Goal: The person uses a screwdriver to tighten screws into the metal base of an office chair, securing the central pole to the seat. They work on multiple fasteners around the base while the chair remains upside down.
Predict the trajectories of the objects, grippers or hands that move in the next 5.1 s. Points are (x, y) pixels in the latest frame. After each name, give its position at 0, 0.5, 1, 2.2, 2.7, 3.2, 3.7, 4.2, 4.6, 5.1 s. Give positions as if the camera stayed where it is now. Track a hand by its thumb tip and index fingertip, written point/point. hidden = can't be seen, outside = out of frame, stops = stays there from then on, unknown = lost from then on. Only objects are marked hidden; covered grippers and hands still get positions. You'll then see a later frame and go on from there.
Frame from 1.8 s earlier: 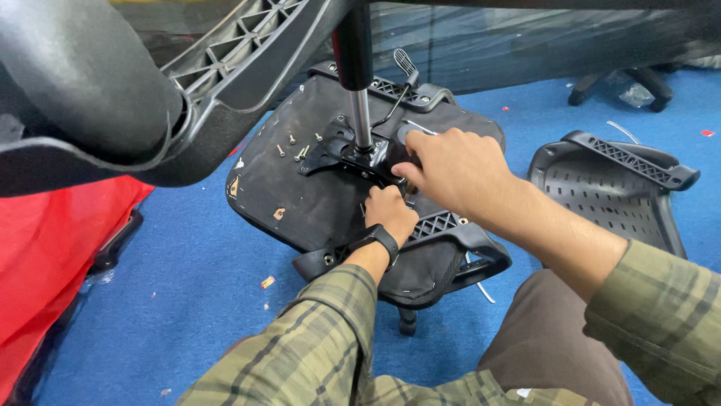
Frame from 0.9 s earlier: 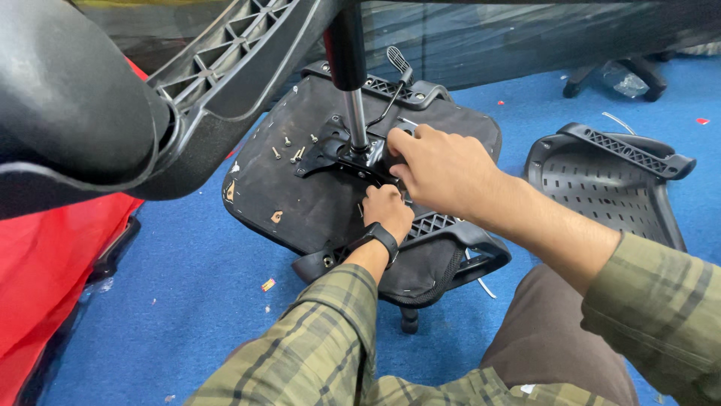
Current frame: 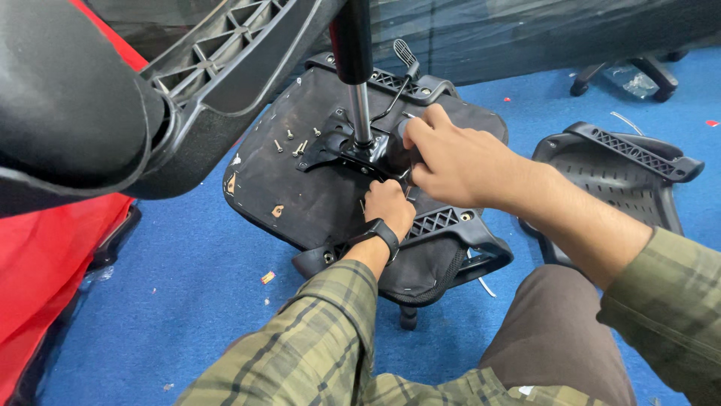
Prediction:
screwdriver with dark handle: (412, 165) (405, 158) (410, 175) (413, 176) (408, 181) (406, 181) (407, 183) stops
right hand: (413, 164)/(410, 142) (401, 163)/(397, 138) (404, 157)/(405, 135) (407, 156)/(429, 149) (399, 160)/(420, 151) (409, 159)/(425, 149) (397, 165)/(419, 150) (402, 164)/(425, 152) (394, 171)/(419, 157) (404, 161)/(425, 149)

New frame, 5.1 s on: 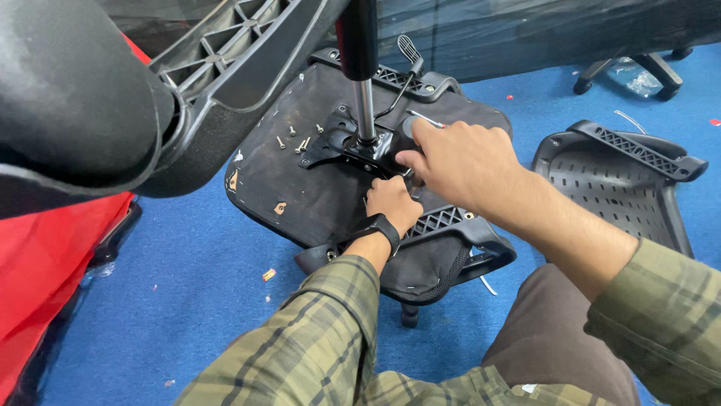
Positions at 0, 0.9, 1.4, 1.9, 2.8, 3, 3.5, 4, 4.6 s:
right hand: (408, 156)/(429, 145) (407, 164)/(417, 139) (411, 159)/(431, 139) (400, 154)/(433, 135) (403, 154)/(424, 134) (403, 144)/(419, 124) (409, 150)/(423, 138) (404, 142)/(431, 133) (413, 152)/(415, 132)

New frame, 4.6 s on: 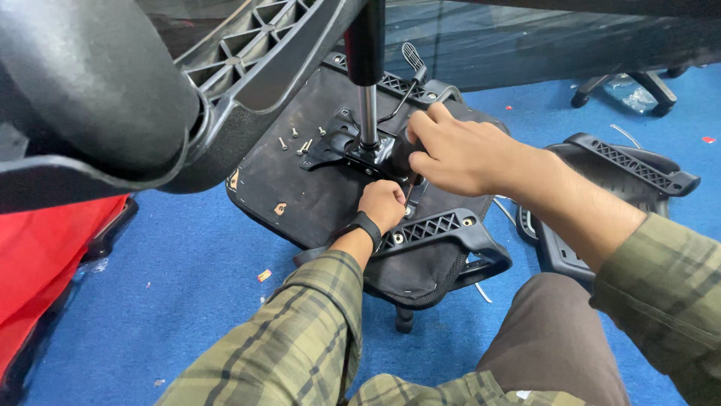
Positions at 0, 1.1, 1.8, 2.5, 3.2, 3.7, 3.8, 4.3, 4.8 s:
right hand: (415, 157)/(418, 138) (408, 150)/(410, 136) (398, 162)/(407, 141) (413, 154)/(422, 139) (416, 158)/(421, 141) (425, 159)/(422, 137) (416, 160)/(411, 139) (410, 160)/(409, 139) (410, 154)/(403, 136)

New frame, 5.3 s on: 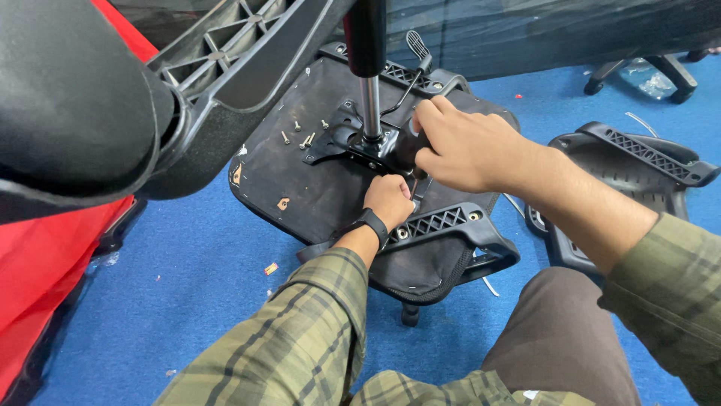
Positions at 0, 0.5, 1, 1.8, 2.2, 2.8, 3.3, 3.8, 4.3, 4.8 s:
right hand: (421, 151)/(424, 127) (417, 144)/(427, 126) (413, 138)/(434, 126) (411, 149)/(422, 130) (425, 133)/(424, 118) (420, 148)/(419, 122) (421, 158)/(415, 138) (420, 156)/(422, 125) (405, 149)/(444, 132) (416, 146)/(429, 125)

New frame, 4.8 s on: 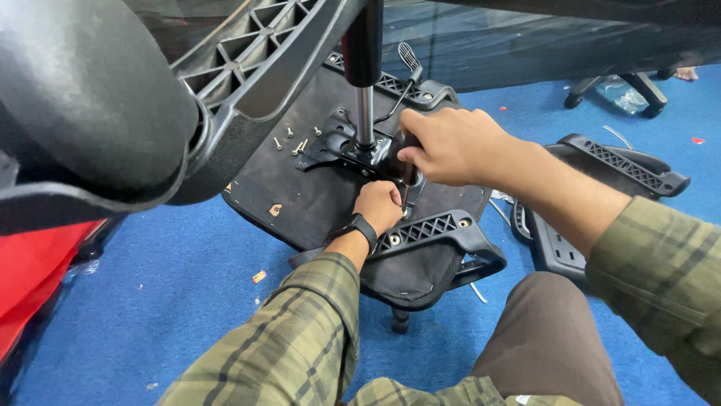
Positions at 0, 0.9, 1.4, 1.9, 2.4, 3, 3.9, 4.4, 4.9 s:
right hand: (404, 156)/(417, 136) (397, 148)/(434, 139) (397, 159)/(426, 136) (409, 152)/(409, 140) (424, 163)/(419, 136) (401, 163)/(420, 138) (414, 151)/(430, 134) (411, 171)/(418, 146) (414, 160)/(413, 134)

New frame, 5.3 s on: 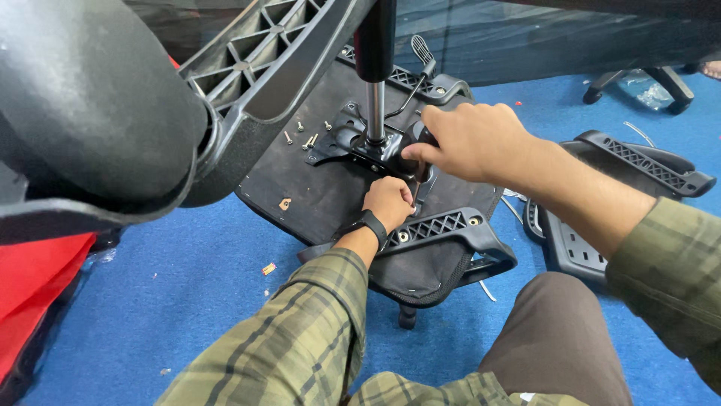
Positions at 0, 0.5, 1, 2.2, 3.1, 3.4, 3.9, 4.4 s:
left hand: (413, 209)/(408, 205) (405, 201)/(408, 202) (402, 201)/(409, 198) (397, 202)/(405, 199) (398, 206)/(404, 200) (399, 205)/(405, 201) (399, 204)/(403, 200) (407, 196)/(399, 179)
right hand: (407, 154)/(444, 134) (416, 173)/(414, 145) (409, 147)/(445, 132) (418, 161)/(454, 138) (423, 156)/(432, 138) (428, 168)/(430, 144) (410, 159)/(428, 139) (414, 167)/(413, 145)

